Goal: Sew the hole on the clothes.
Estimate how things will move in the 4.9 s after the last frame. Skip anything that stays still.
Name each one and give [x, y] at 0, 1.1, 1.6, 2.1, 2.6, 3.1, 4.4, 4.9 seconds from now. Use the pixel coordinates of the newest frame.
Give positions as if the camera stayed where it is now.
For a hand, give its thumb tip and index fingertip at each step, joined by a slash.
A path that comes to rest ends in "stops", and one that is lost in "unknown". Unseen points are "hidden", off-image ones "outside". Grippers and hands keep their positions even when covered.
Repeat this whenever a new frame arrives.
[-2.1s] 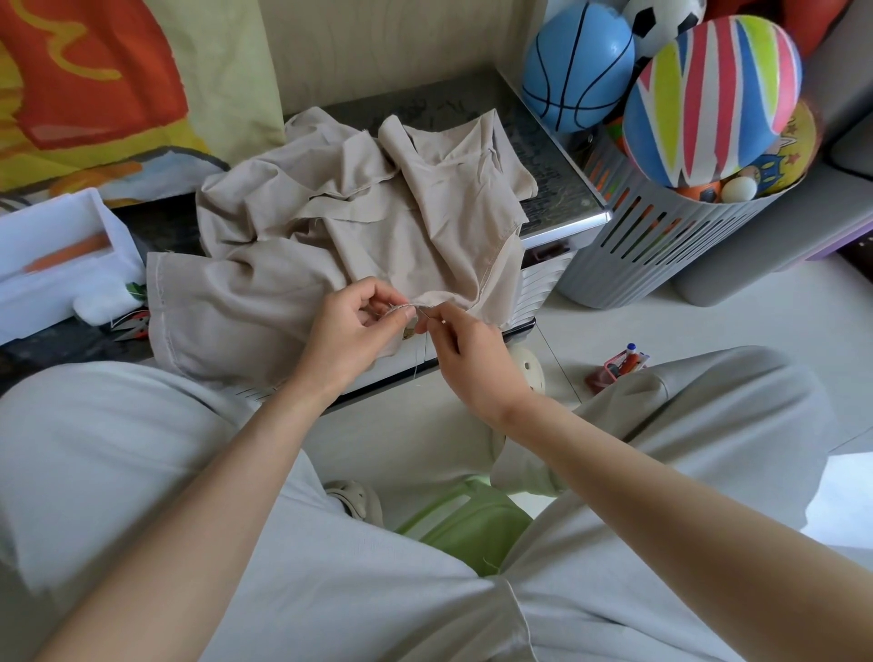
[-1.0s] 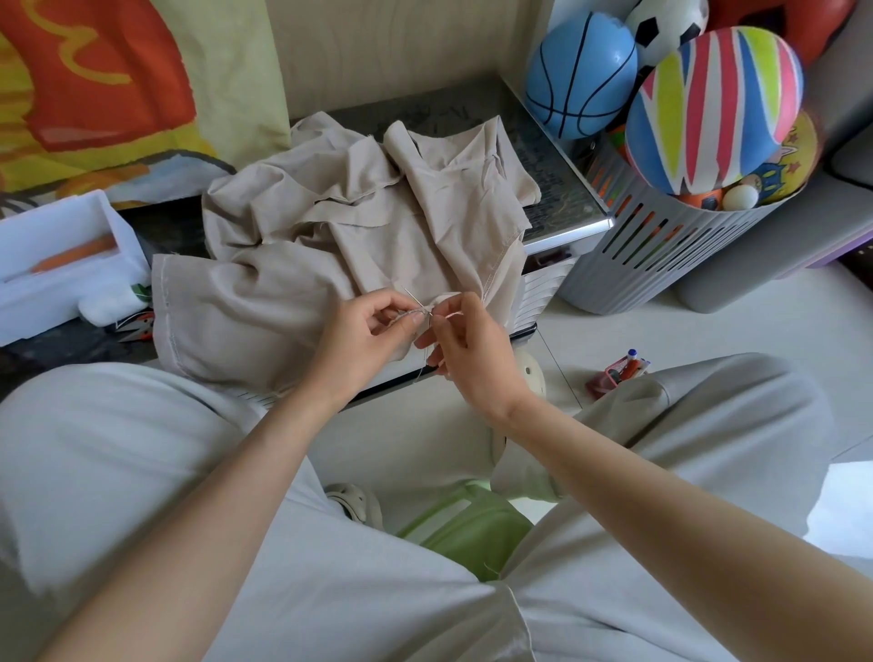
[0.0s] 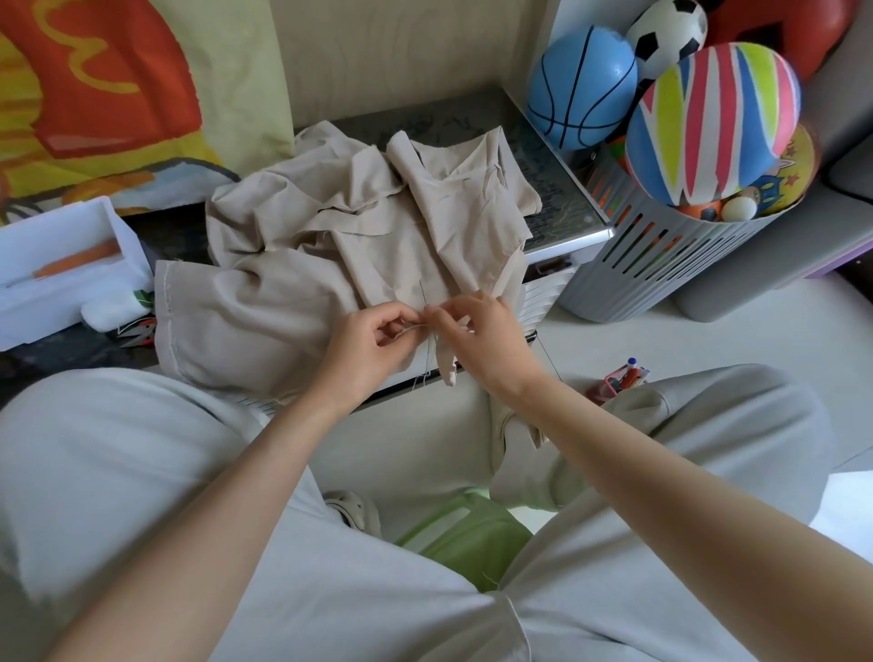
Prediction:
sewing needle with white thread: [424, 303] [477, 315] [498, 287] [476, 324] [511, 324] [454, 323] [477, 328] [471, 327]
right hand: [428, 307]/[427, 325] [451, 335]/[460, 359] [501, 281]/[487, 299] [441, 334]/[458, 364] [502, 324]/[505, 316] [439, 325]/[440, 336] [479, 329]/[471, 328] [455, 323]/[460, 340]

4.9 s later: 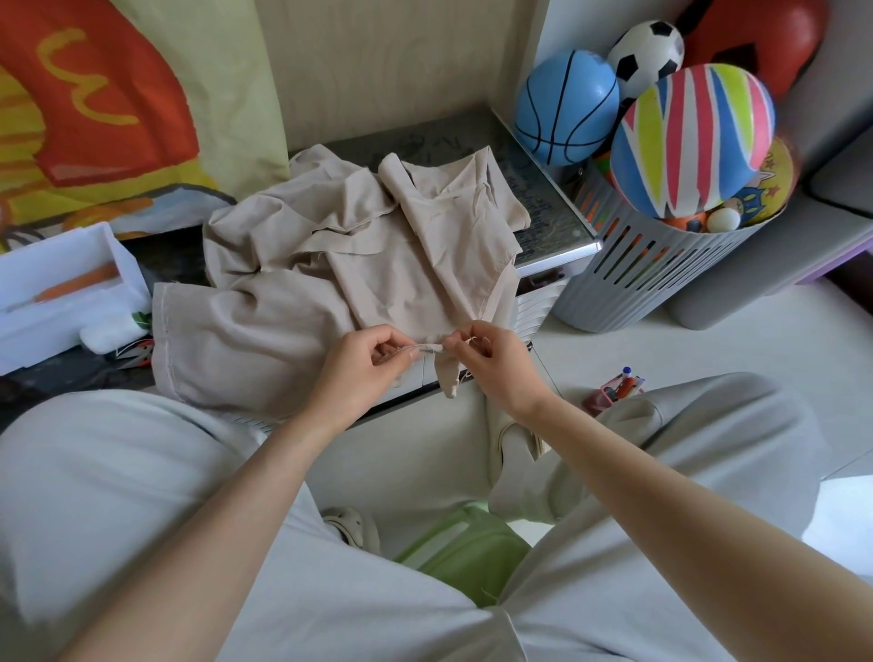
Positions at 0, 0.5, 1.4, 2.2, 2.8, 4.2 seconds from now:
sewing needle with white thread: [464, 341] [466, 349] [477, 356] [461, 303] [448, 338] [498, 297]
left hand: [416, 351]/[418, 355] [430, 358]/[427, 360] [429, 365]/[427, 368] [418, 334]/[416, 347] [407, 337]/[411, 345] [475, 363]/[465, 318]
right hand: [447, 338]/[453, 355] [455, 354]/[460, 374] [451, 358]/[458, 372] [450, 300]/[463, 325] [449, 343]/[455, 352] [499, 279]/[483, 317]

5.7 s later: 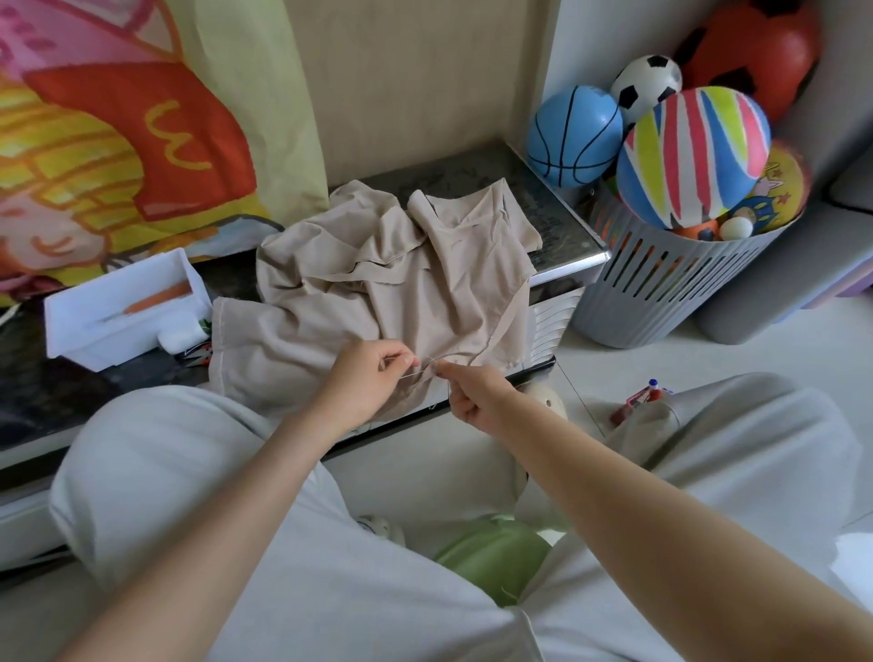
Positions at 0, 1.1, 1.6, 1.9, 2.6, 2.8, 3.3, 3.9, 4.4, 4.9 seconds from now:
sewing needle with white thread: [427, 364] [445, 359] [467, 334] [466, 318] [464, 350] [470, 349] [455, 352] [456, 355] [454, 355] [450, 359]
left hand: [409, 355]/[418, 366] [428, 366]/[432, 378] [420, 314]/[426, 304] [464, 365]/[444, 347] [455, 357]/[455, 353] [445, 353]/[442, 353] [430, 353]/[427, 356] [430, 353]/[430, 355] [428, 354]/[434, 354] [433, 357]/[439, 356]
right hand: [432, 370]/[444, 376] [449, 367]/[449, 373] [463, 343]/[474, 355] [474, 333]/[487, 344] [475, 344]/[479, 357] [487, 331]/[484, 359] [476, 342]/[463, 347] [475, 342]/[459, 349] [474, 341]/[457, 349] [474, 346]/[451, 351]

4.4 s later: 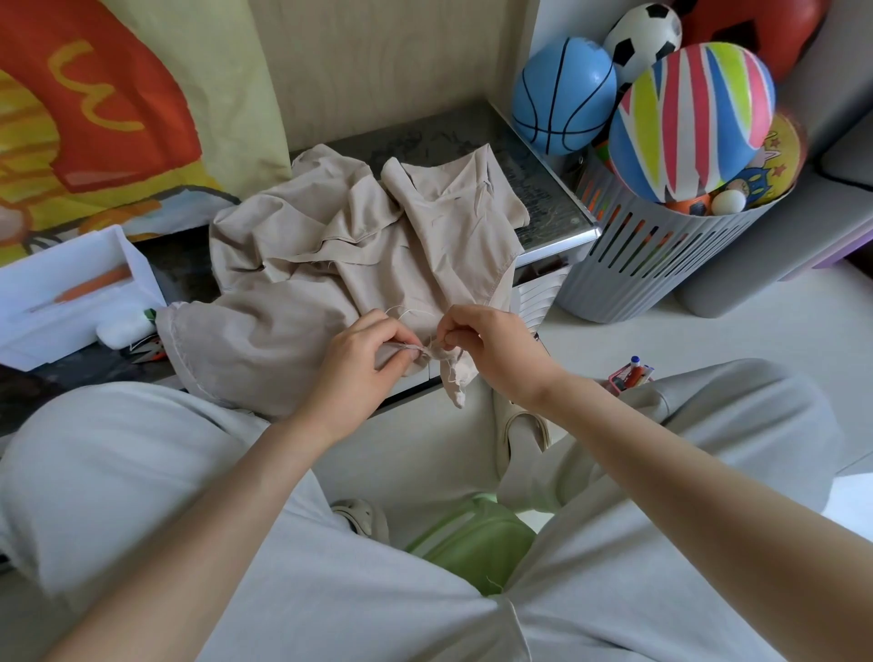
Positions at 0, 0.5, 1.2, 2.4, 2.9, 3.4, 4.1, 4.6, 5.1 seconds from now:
sewing needle with white thread: [435, 348] [431, 352] [432, 353] [418, 349] [463, 352] [439, 343] [469, 367] [444, 353] [458, 400]
right hand: [458, 333]/[438, 342] [457, 338]/[432, 343] [441, 340]/[441, 316] [418, 355]/[419, 353] [465, 355]/[464, 367] [408, 344]/[409, 368] [454, 383]/[450, 377] [423, 361]/[433, 379] [448, 405]/[446, 414]

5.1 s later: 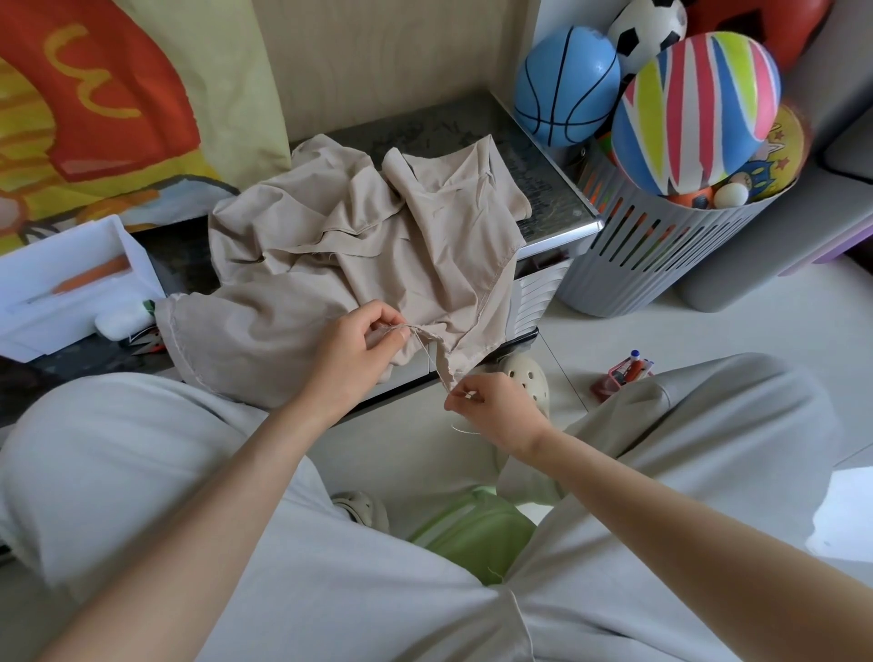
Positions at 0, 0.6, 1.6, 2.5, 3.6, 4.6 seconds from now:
sewing needle with white thread: [460, 392] [429, 338] [442, 375] [472, 373] [442, 321] [455, 320]
left hand: [403, 327]/[402, 334] [407, 328]/[406, 336] [402, 330]/[399, 338] [376, 316]/[372, 324] [427, 335]/[420, 335] [404, 332]/[401, 348]
right hand: [449, 397]/[447, 406] [414, 342]/[413, 343] [436, 379]/[446, 396] [475, 372]/[470, 393] [440, 321]/[437, 333] [453, 316]/[457, 322]

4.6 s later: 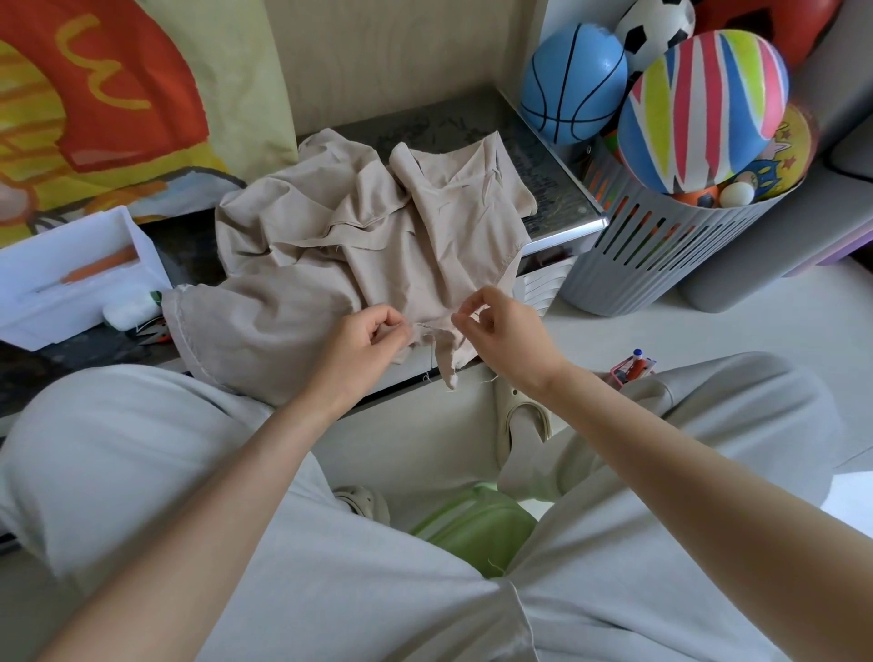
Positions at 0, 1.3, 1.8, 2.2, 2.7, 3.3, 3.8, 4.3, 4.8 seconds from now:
sewing needle with white thread: [460, 314] [418, 334] [415, 325] [410, 321] [403, 309] [408, 312] [422, 299] [471, 266] [491, 222]
left hand: [409, 326]/[406, 341] [399, 323]/[399, 330] [406, 328]/[411, 332] [399, 315]/[399, 320] [396, 317]/[396, 321] [396, 325]/[401, 325] [406, 332]/[412, 329] [409, 340]/[411, 341] [465, 342]/[474, 330]
right hand: [458, 311]/[461, 317] [433, 336]/[418, 344] [421, 326]/[419, 341] [430, 331]/[416, 328] [415, 325]/[408, 335] [419, 320]/[425, 316] [414, 309]/[410, 328] [471, 275]/[464, 281] [476, 240]/[471, 249]

